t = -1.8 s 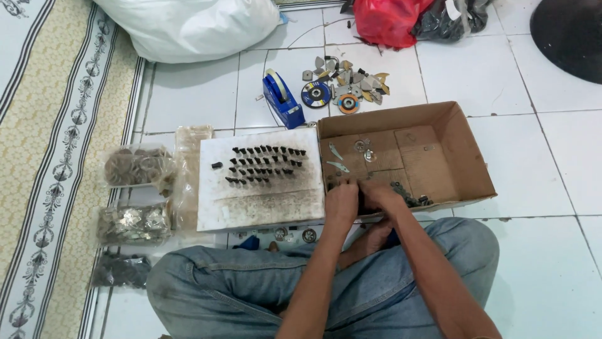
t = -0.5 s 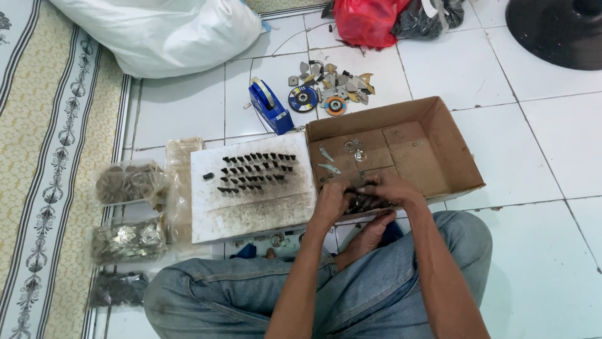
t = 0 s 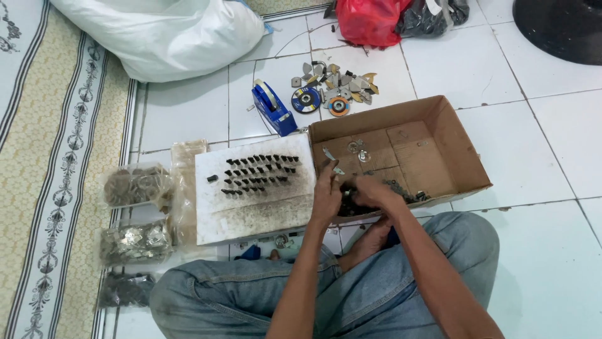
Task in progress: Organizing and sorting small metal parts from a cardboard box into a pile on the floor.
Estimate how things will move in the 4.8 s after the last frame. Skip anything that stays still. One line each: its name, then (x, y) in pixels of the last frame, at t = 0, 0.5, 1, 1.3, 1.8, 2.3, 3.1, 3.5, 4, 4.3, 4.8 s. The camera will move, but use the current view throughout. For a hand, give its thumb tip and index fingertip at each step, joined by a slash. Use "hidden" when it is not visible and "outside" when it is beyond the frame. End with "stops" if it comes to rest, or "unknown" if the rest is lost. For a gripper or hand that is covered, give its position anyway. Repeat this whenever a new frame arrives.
left hand: (335, 179)/(338, 158) (330, 167)/(332, 158) (332, 172)/(333, 160) (332, 173)/(334, 162) (333, 175)/(336, 164) (331, 176)/(334, 164) (357, 192)/(356, 195) (348, 197)/(347, 178) (349, 201)/(345, 179) (349, 198)/(349, 182) (354, 186)/(348, 175)
right hand: (362, 198)/(346, 188) (347, 217)/(357, 207) (352, 217)/(362, 215) (356, 202)/(352, 196) (365, 201)/(354, 194) (350, 196)/(349, 184) (363, 189)/(362, 177) (395, 181)/(401, 182) (388, 183)/(391, 175) (384, 174)/(385, 169) (369, 169)/(365, 163)

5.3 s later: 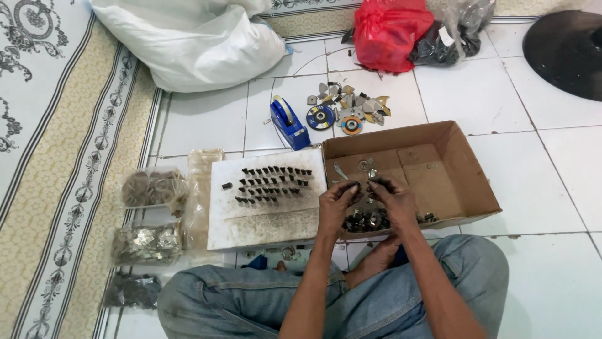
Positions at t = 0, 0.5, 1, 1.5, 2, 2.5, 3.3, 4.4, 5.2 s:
small black metal part: (368, 182) (359, 184) (359, 187) (359, 187) (316, 202) (277, 194) stops
left hand: (354, 188)/(355, 183) (354, 188)/(353, 184) (355, 190)/(354, 187) (356, 191)/(353, 186) (305, 220)/(296, 204) (278, 219)/(270, 201) (278, 220)/(270, 202) (279, 220)/(270, 205) (361, 204)/(366, 199)
right hand: (370, 184)/(373, 178) (364, 186)/(364, 181) (364, 187)/(363, 184) (360, 189)/(362, 183) (316, 207)/(313, 201) (279, 199)/(273, 193) (280, 201)/(276, 191) (281, 201)/(278, 190) (390, 197)/(393, 187)

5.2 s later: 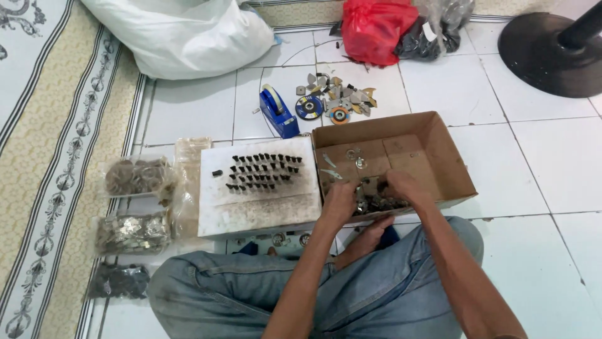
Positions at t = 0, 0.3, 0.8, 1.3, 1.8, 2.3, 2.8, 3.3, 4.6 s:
left hand: (354, 190)/(359, 186) (345, 197)/(346, 203) (346, 197)/(348, 205) (351, 196)/(351, 204) (355, 193)/(358, 199) (356, 188)/(354, 173) (356, 188)/(355, 176) (356, 185)/(354, 177) (351, 157)/(358, 175)
right hand: (381, 185)/(384, 175) (381, 189)/(390, 182) (375, 202)/(374, 188) (371, 197)/(375, 184) (377, 203)/(374, 189) (366, 193)/(370, 179) (367, 196)/(367, 187) (366, 199)/(367, 189) (371, 182)/(366, 175)

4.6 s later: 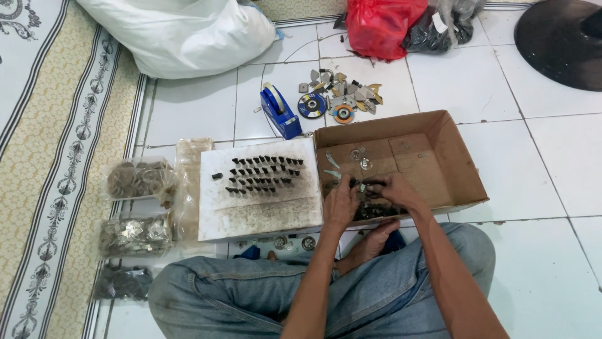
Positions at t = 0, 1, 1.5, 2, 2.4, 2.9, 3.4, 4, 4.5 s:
small black metal part: (366, 183) (368, 176) (370, 175) (355, 185) (341, 192) (336, 195) (333, 199) (309, 206) (281, 185)
left hand: (349, 166)/(357, 183) (353, 189)/(355, 182) (354, 187)/(356, 176) (337, 189)/(337, 184) (334, 198)/(333, 194) (330, 202)/(329, 197) (328, 203)/(327, 198) (303, 213)/(300, 206) (279, 210)/(271, 191)
right hand: (371, 190)/(366, 182) (374, 179)/(369, 175) (375, 177)/(370, 170) (357, 187)/(358, 180) (347, 196)/(351, 189) (348, 197)/(345, 198) (339, 204)/(339, 199) (311, 210)/(305, 204) (278, 189)/(274, 185)

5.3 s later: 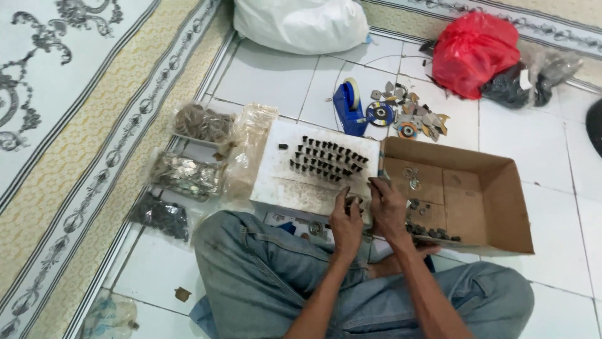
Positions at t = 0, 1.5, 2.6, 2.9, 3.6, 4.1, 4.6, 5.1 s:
left hand: (352, 200)/(346, 186) (399, 219)/(398, 228) (405, 216)/(407, 204) (402, 218)/(403, 214) (402, 216)/(401, 215) (393, 222)/(392, 230) (419, 217)/(416, 224) (415, 205)/(420, 198)
right hand: (369, 185)/(368, 179) (411, 218)/(410, 208) (424, 222)/(424, 211) (409, 233)/(412, 222) (421, 226)/(429, 218) (412, 238)/(418, 232) (422, 210)/(420, 206) (432, 204)/(432, 196)

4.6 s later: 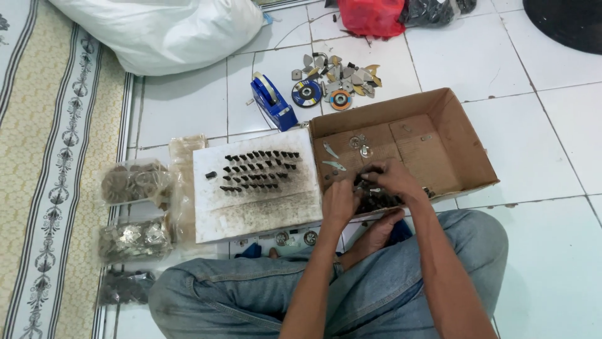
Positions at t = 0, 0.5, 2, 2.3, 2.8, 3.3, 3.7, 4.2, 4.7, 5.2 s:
small black metal part: (363, 175) (359, 168) (354, 166) (357, 170) (360, 179) (354, 166) (351, 164) (354, 166) (358, 172) (329, 179)
left hand: (354, 192)/(350, 201) (348, 180)/(351, 170) (348, 174)/(350, 167) (354, 178)/(354, 170) (355, 183)/(356, 194) (351, 172)/(350, 167) (348, 168)/(348, 164) (348, 171)/(349, 166) (355, 180)/(353, 174) (327, 186)/(331, 178)
right hand: (364, 178)/(363, 173) (364, 172)/(363, 163) (361, 172)/(358, 165) (362, 173)/(360, 165) (360, 178)/(369, 177) (361, 168)/(359, 164) (359, 168)/(355, 162) (356, 165)/(360, 170) (357, 173)/(363, 175) (339, 182)/(333, 173)

